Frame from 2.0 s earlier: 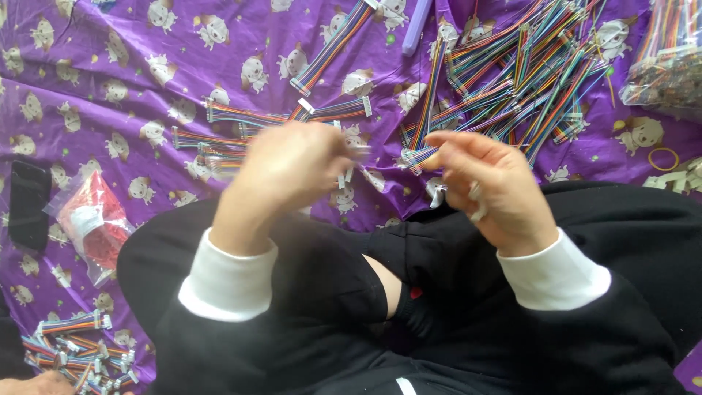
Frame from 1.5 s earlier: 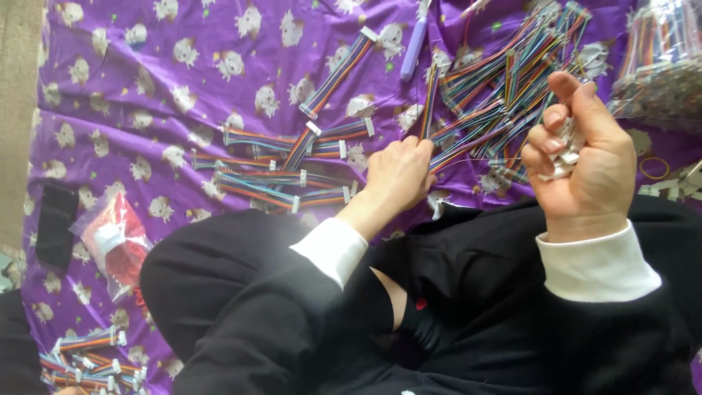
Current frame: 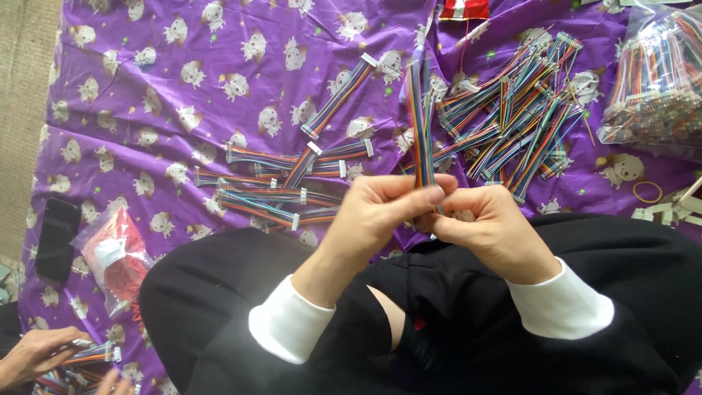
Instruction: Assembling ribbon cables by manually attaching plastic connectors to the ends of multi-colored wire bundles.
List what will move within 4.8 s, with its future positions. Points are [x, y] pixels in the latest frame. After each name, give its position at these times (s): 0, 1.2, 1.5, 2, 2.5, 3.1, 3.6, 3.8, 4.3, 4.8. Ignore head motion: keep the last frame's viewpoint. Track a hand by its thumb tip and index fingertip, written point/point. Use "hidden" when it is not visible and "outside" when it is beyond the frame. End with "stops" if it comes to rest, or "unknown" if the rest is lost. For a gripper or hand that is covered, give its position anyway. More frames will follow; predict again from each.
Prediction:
rainbow ribbon cable: [421, 137] [406, 242] [405, 243] [400, 244] [408, 223] [405, 227] [409, 221] [403, 213] [394, 226] [387, 231]
handful of white plastic connectors: hidden [484, 231] [484, 231] [479, 236] [481, 229] [483, 226] [483, 229] [488, 224] [477, 225] [468, 240]
white plastic connector: hidden hidden hidden hidden hidden hidden hidden hidden [454, 189] [429, 199]
left hand: [432, 194]/[443, 179] [443, 208]/[450, 219] [445, 213]/[450, 222] [440, 214]/[450, 216] [445, 205]/[454, 207] [439, 200]/[450, 200] [447, 203]/[451, 207] [436, 199]/[445, 201] [432, 207]/[442, 211] [427, 221]/[433, 226]
right hand: [426, 225]/[421, 224] [448, 190]/[436, 193] [452, 188]/[437, 194] [452, 193]/[433, 195] [462, 179]/[451, 181] [474, 174]/[464, 202] [470, 176]/[457, 187] [482, 165]/[449, 161] [457, 193]/[432, 169] [450, 211]/[424, 192]

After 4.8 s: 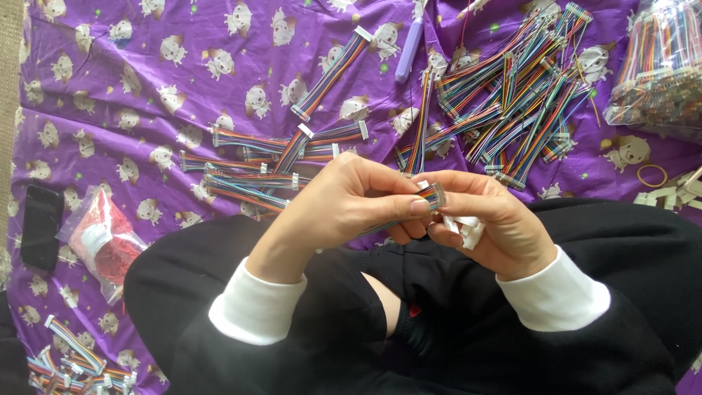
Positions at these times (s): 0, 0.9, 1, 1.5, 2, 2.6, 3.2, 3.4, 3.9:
rainbow ribbon cable: [378, 223] [365, 230] [366, 230] [362, 228] [364, 225] [364, 223] [375, 227] [371, 218] [374, 218]
handful of white plastic connectors: [465, 229] [483, 229] [482, 230] [473, 210] [475, 208] [471, 202] [481, 208] stops
white plastic connector: [423, 187] [432, 202] [430, 202] [427, 199] [429, 201] [430, 203] [435, 206] [435, 201] [437, 196]
left hand: [420, 212]/[427, 217] [413, 213]/[409, 226] [411, 213]/[407, 226] [408, 212]/[407, 222] [413, 213]/[409, 223] [417, 211]/[418, 221] [416, 209]/[407, 218] [417, 202]/[404, 209] [423, 192]/[431, 200]
right hand: [445, 199]/[419, 179] [449, 201]/[428, 180] [448, 201]/[429, 181] [439, 202]/[423, 182] [446, 206]/[432, 188] [438, 207]/[427, 192] [448, 206]/[433, 188] [449, 201]/[434, 185] [450, 198]/[437, 182]

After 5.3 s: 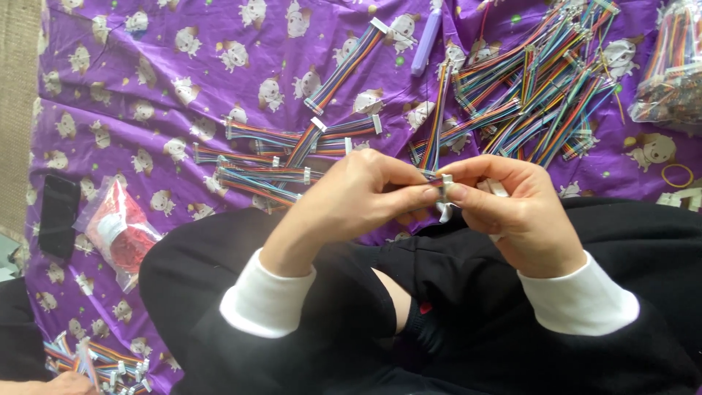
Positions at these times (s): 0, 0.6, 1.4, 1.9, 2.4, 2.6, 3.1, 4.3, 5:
rainbow ribbon cable: [378, 200] [372, 195] [286, 206] stops
rainbow ribbon cable: [439, 118] [439, 118] [421, 111] [459, 90] [446, 129] [390, 125] [397, 81] [375, 120] [392, 231]
handful of white plastic connectors: [494, 197] [482, 191] [504, 186] [495, 175] [486, 166] [483, 163] hidden hidden [469, 219]
white plastic connector: [446, 189] [439, 181] [335, 199] hidden hidden hidden hidden hidden hidden
left hand: [423, 203]/[417, 211] [425, 193]/[411, 195] [404, 171]/[396, 168] [433, 133]/[444, 114] [409, 162]/[407, 152] [329, 125]/[333, 129] [366, 158]/[378, 100] [400, 158]/[410, 151] [413, 196]/[424, 197]
right hand: [454, 193]/[442, 175] [449, 188]/[440, 169] [488, 127]/[467, 133] [505, 121]/[488, 114] [512, 98]/[493, 90] [460, 118]/[441, 116] [406, 175]/[394, 186] [413, 192]/[414, 205] [442, 162]/[426, 178]

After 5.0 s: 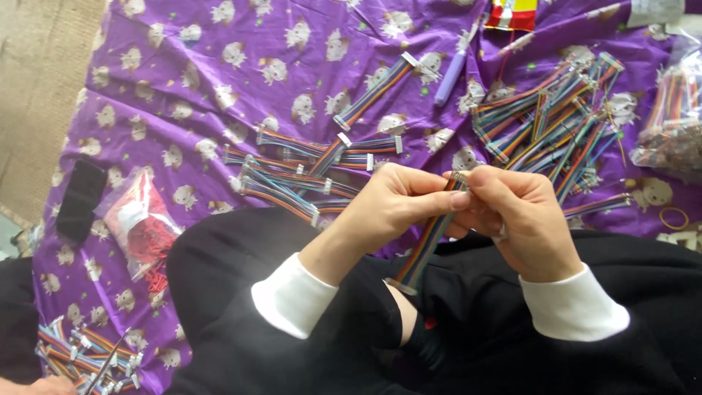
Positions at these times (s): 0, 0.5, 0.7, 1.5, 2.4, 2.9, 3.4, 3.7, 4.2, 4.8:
rainbow ribbon cable: [430, 236] [426, 234] [424, 232] [429, 247] [404, 208] [405, 218] [401, 222] [402, 230] [391, 231] [389, 233]
handful of white plastic connectors: [501, 232] [507, 236] [505, 236] [498, 236] [478, 203] [486, 213] [485, 229] [488, 238] [498, 235] [499, 237]
white plastic connector: hidden hidden hidden hidden hidden [473, 193] [458, 197] [450, 201] [455, 217] [454, 218]
left hand: [457, 203]/[464, 207] [458, 209]/[469, 203] [459, 207]/[469, 208] [464, 214]/[470, 222] [443, 183]/[450, 185] [448, 204]/[455, 205] [444, 210]/[452, 213] [447, 223]/[457, 223] [433, 227]/[432, 236] [436, 223]/[434, 235]
right hand: [481, 179]/[465, 192] [484, 183]/[461, 193] [480, 189]/[469, 204] [475, 188]/[457, 187] [477, 193]/[456, 163] [488, 193]/[457, 169] [467, 205]/[452, 189] [463, 216]/[448, 200] stops

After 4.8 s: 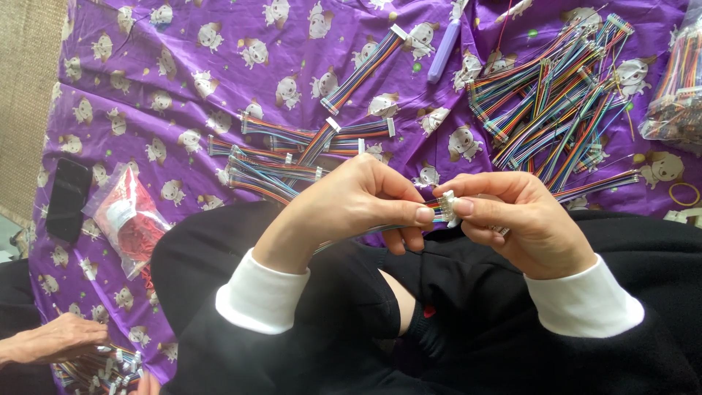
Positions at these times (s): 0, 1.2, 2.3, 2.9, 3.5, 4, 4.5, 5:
rainbow ribbon cable: [380, 226] [380, 213] [383, 200] [384, 203] [390, 193] [319, 137] [283, 157] [283, 157]
handful of white plastic connectors: [498, 227] [487, 205] [487, 201] [488, 203] [492, 198] [489, 198] [485, 199] [482, 199]
white plastic connector: [450, 207] [441, 200] [448, 192] [447, 199] [455, 188] [384, 162] [328, 140] [328, 140]
left hand: [428, 216]/[427, 227] [428, 214]/[425, 225] [422, 204]/[413, 201] [417, 203]/[418, 199] [426, 203]/[418, 191] [358, 157]/[345, 141] [484, 153]/[461, 149] [445, 98]/[436, 96]
right hand: [465, 206]/[444, 191] [445, 209]/[437, 196] [450, 198]/[445, 184] [451, 203]/[438, 191] [456, 195]/[450, 181] [426, 211]/[414, 204] [442, 196]/[418, 210] [470, 146]/[446, 144]

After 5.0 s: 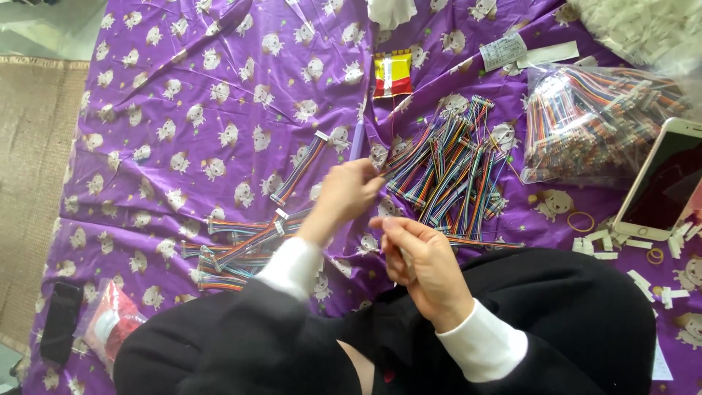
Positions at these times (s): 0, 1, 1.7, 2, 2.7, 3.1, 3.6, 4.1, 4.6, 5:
rainbow ribbon cable: [408, 157] [359, 206] [348, 202] [322, 235] [352, 294] [344, 294] [347, 275] [350, 286] [352, 294] [353, 297]
handful of white plastic connectors: [407, 259] [398, 286] hidden hidden hidden [415, 251] [420, 259] [425, 266] [428, 275] hidden
left hand: [377, 184]/[373, 183] [363, 243]/[374, 243] [373, 245]/[385, 239] [304, 195]/[322, 191] [382, 266]/[389, 267] [379, 262]/[386, 267] [376, 263]/[385, 271] [380, 297]/[382, 299] [379, 309]/[385, 308] [379, 314]/[383, 317]
right hand: [388, 220]/[375, 220] [382, 243]/[367, 277] [370, 266]/[379, 293] [359, 299]/[351, 304] [391, 246]/[381, 242] [376, 249]/[377, 245] [392, 243]/[383, 246] [396, 277]/[389, 277] [401, 294]/[387, 287] [401, 300]/[390, 295]

